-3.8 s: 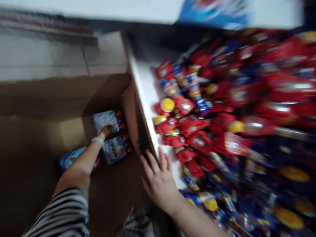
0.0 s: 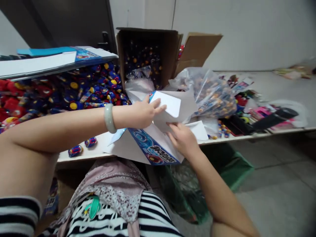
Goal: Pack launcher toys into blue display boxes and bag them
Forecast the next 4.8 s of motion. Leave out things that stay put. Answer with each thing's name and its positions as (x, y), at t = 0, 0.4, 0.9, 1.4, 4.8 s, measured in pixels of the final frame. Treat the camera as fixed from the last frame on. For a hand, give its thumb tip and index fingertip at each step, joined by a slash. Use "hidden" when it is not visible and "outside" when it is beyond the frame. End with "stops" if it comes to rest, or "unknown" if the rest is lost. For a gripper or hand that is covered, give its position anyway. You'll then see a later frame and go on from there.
blue display box with white lid: (154, 132) (152, 134) (150, 135) (146, 127) (139, 124)
left hand: (157, 123)/(162, 118) (152, 125)/(147, 124) (147, 121)/(149, 121) (141, 147)/(131, 141) (129, 124)/(129, 117)
right hand: (169, 132)/(169, 129) (173, 135)/(170, 134) (179, 112)/(175, 103) (155, 124)/(160, 110) unknown

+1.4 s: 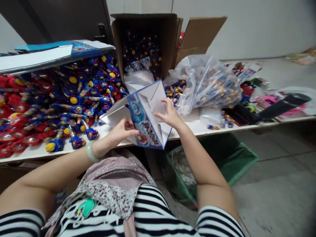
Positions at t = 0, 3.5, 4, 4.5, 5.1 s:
blue display box with white lid: (146, 118) (138, 117) (139, 122) (132, 120) (134, 119)
left hand: (140, 136)/(130, 132) (128, 117)/(128, 111) (127, 119)/(128, 118) (75, 115)/(83, 110) (22, 132)/(12, 127)

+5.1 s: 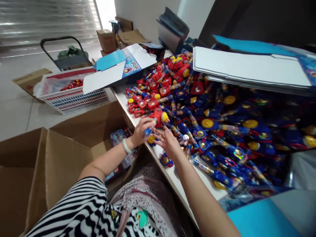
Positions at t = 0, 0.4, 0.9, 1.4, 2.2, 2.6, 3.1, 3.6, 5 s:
blue display box with white lid: (262, 217) (262, 217) (262, 217) (262, 217) (262, 217) (262, 217) outside outside outside
red launcher toy: (158, 118) (188, 141) outside (310, 230) (297, 218) (293, 216) stops
red launcher toy: hidden hidden hidden (197, 162) outside outside outside (303, 232) outside
left hand: (153, 128)/(154, 122) (170, 159)/(176, 161) unknown
right hand: (164, 128)/(161, 126) (185, 139)/(200, 134) outside (293, 226)/outside (290, 220)/(307, 209) (290, 233)/(315, 219) outside (273, 221)/(311, 229) (280, 226)/outside

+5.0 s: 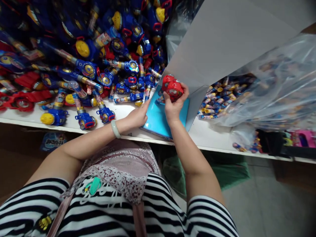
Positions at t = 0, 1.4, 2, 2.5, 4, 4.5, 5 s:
red launcher toy: (174, 91) (164, 92) stops
blue launcher toy: (106, 115) hidden (115, 108) (220, 95) (184, 86) stops
blue launcher toy: hidden hidden (88, 100) (108, 105) (215, 97) (198, 94) (197, 92)
blue launcher toy: hidden hidden hidden hidden (124, 93) (121, 93) (153, 99)
blue launcher toy: hidden hidden hidden hidden hidden (136, 103) (128, 99)
left hand: (145, 115)/(151, 98) (122, 103)/(127, 88) (83, 88)/(82, 87) (98, 109)/(97, 104) (147, 105)/(147, 99) (130, 104)/(128, 103) (147, 101)/(141, 108)
right hand: (166, 92)/(182, 82) (183, 122)/(199, 110) (113, 114)/(118, 101) (218, 97)/(231, 82) (199, 103)/(223, 87) (192, 100)/(198, 87) (177, 109)/(190, 87)

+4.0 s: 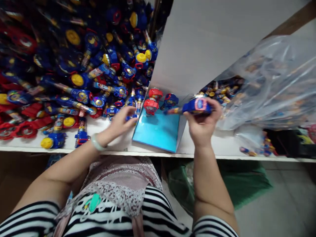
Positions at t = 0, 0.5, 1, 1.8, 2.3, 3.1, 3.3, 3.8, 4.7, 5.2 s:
blue launcher toy: (197, 106) (185, 103) (183, 101) stops
blue launcher toy: (114, 111) (113, 111) (139, 115) (177, 112) (166, 112) stops
blue launcher toy: hidden (129, 118) (121, 115) (107, 110) (112, 109) (188, 113) (193, 108) (183, 111) stops
red launcher toy: hidden hidden hidden hidden hidden hidden hidden (90, 110) (98, 123) (136, 116)
left hand: (137, 119)/(137, 114) (123, 120)/(122, 119) (134, 117)/(131, 123) (115, 115)/(116, 110) (116, 115)/(111, 102) (136, 120)/(137, 117) (135, 123)/(136, 121) (84, 116)/(86, 114) (91, 122)/(95, 116) (76, 123)/(78, 120)
right hand: (183, 113)/(202, 96) (180, 109)/(184, 96) (166, 121)/(174, 99) (171, 117)/(177, 106) (165, 117)/(167, 105) (181, 120)/(193, 107) (178, 117)/(193, 102) (173, 118)/(186, 102) (105, 127)/(93, 118) (141, 108)/(135, 103)

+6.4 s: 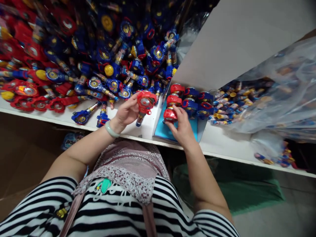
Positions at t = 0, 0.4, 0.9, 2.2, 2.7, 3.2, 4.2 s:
red launcher toy: (146, 101) (191, 129) (168, 129) (169, 131) stops
blue launcher toy: (102, 118) (102, 118) (115, 118) (201, 123) (188, 121) stops
blue launcher toy: (81, 117) (81, 117) (81, 117) (85, 115) (125, 131) (204, 139) (175, 137)
left hand: (138, 97)/(145, 91) (119, 119)/(119, 105) (111, 124)/(113, 114) (89, 121)/(84, 118) (128, 137)/(130, 118) (97, 89)/(93, 82) (103, 101)/(98, 93)
right hand: (167, 122)/(172, 106) (177, 134)/(193, 120) (165, 136)/(169, 122) (193, 126)/(199, 114) (173, 144)/(181, 117) (191, 141)/(213, 133) (139, 145)/(135, 138)

